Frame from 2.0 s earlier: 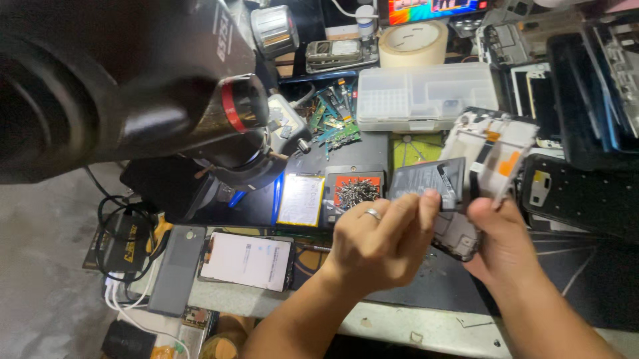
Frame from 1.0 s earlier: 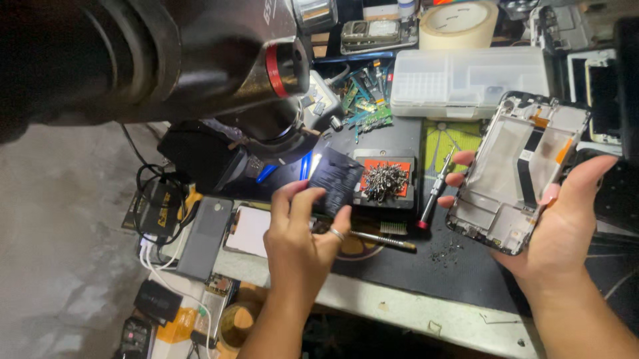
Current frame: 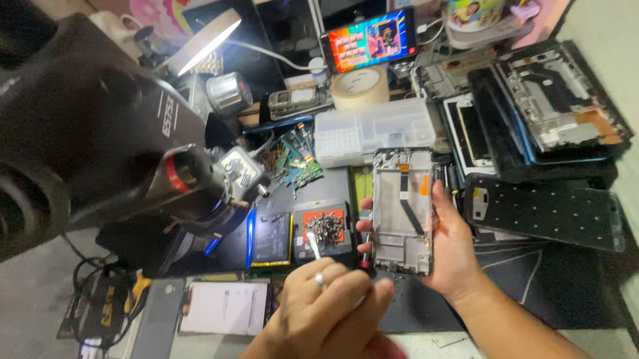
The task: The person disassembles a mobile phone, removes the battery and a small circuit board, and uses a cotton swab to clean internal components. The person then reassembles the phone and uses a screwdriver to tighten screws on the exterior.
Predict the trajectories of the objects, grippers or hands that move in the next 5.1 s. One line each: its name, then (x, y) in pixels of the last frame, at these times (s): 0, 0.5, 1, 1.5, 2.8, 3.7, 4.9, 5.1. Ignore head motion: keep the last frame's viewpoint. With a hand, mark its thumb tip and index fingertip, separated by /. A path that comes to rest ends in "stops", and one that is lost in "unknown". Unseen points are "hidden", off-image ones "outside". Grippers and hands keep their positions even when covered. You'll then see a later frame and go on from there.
black smartphone with open back: (402, 210) (396, 221) (390, 232) (392, 234) (414, 190) (414, 191) (413, 189) (408, 189)
thin flat metal pry tool: (316, 249) (296, 225) (294, 219) (295, 221) (388, 282) (387, 285) (379, 289) (355, 305)
left hand: (395, 327)/(375, 279) (368, 237)/(374, 212) (372, 235)/(375, 207) (369, 234)/(375, 210) (406, 262)/(408, 225) (398, 256)/(405, 222) (401, 257)/(400, 225) (379, 247)/(375, 226)
right hand: (441, 182)/(378, 187) (428, 192)/(384, 199) (420, 204)/(384, 215) (418, 199)/(381, 212) (455, 169)/(397, 166) (445, 173)/(414, 163) (444, 178)/(416, 163) (470, 171)/(423, 158)

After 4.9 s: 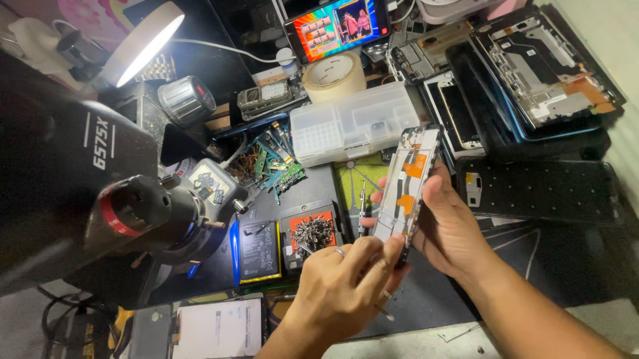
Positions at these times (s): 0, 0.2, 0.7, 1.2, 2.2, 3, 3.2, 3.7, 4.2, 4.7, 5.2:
black smartphone with open back: (407, 191) (402, 195) (416, 301) (414, 197) (420, 192) (420, 192) (416, 193) (426, 186) (429, 185) (432, 184) (422, 185)
thin flat metal pry tool: (381, 309) (358, 338) (317, 332) (272, 326) hidden (391, 331) (374, 291) (368, 277) (374, 282) (383, 298) (315, 337)
left hand: (401, 269)/(398, 236) (377, 266)/(371, 244) (335, 275)/(335, 251) (287, 308)/(324, 280) outside/(422, 348) (432, 329)/(436, 319) (415, 282)/(410, 272) (406, 264)/(397, 260) (411, 264)/(399, 261) (422, 274)/(410, 266) (319, 332)/(319, 314)
right hand: (440, 179)/(407, 160) (469, 169)/(414, 156) (455, 268)/(393, 271) (445, 171)/(387, 169) (460, 167)/(400, 160) (456, 168)/(402, 160) (458, 166)/(393, 166) (463, 168)/(412, 155) (467, 168)/(418, 154) (470, 169)/(419, 153) (465, 167)/(402, 160)

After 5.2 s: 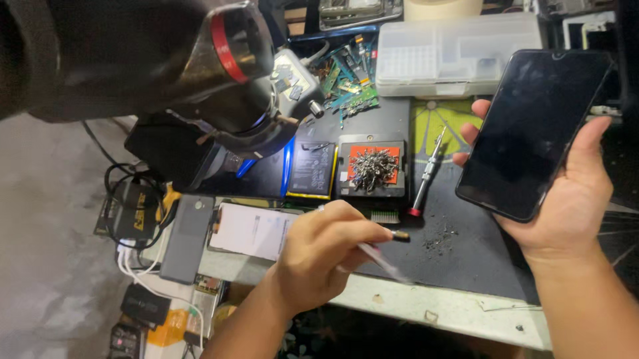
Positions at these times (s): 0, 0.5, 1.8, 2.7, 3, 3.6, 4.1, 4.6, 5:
black smartphone with open back: (534, 134) (545, 128) (533, 142) (504, 144) (500, 147) (503, 147) (507, 145) (505, 149) (515, 148)
thin flat metal pry tool: (371, 253) (362, 260) (417, 231) stops
silver craft knife with brass end: (396, 235) (396, 235) (368, 248) (389, 146) (389, 159) (385, 164) (387, 170) (377, 169) (409, 195)
left hand: (372, 253)/(376, 235) (348, 259)/(354, 244) (334, 228)/(337, 218) (428, 165)/(425, 156) (439, 170)/(434, 163) (444, 172)/(438, 165) (442, 174)/(438, 166) (441, 179)/(433, 170) (444, 184)/(441, 173)
right hand: (614, 119)/(517, 99) (633, 125)/(521, 104) (612, 116)/(512, 95) (504, 137)/(507, 111) (504, 138)/(501, 117) (507, 139)/(505, 118) (507, 142)/(515, 114) (498, 146)/(510, 114) (490, 152)/(520, 115)

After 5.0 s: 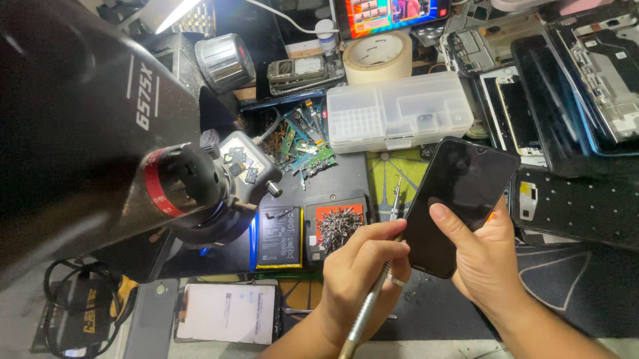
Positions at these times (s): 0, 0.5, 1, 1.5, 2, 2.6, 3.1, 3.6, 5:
black smartphone with open back: (457, 205) (450, 207) (448, 206) (447, 211) (447, 213) (455, 193) (461, 186) (463, 187) (469, 190)
silver craft knife with brass end: (372, 296) (331, 255) (348, 280) (359, 290) (350, 285) (349, 278) (340, 282) (342, 279) (332, 258)
left hand: (403, 250)/(399, 245) (389, 242)/(380, 234) (405, 249)/(396, 240) (407, 246)/(395, 245) (398, 241)/(389, 239) (403, 246)/(395, 236) (398, 245)/(386, 235) (398, 245)/(387, 239) (393, 239)/(383, 234)
right hand: (437, 210)/(456, 175) (438, 207)/(454, 165) (441, 203)/(446, 177) (435, 211)/(448, 173) (423, 218)/(449, 174) (474, 186)/(460, 163) (461, 189)/(471, 153) (462, 191)/(472, 150) (466, 194)/(484, 151)

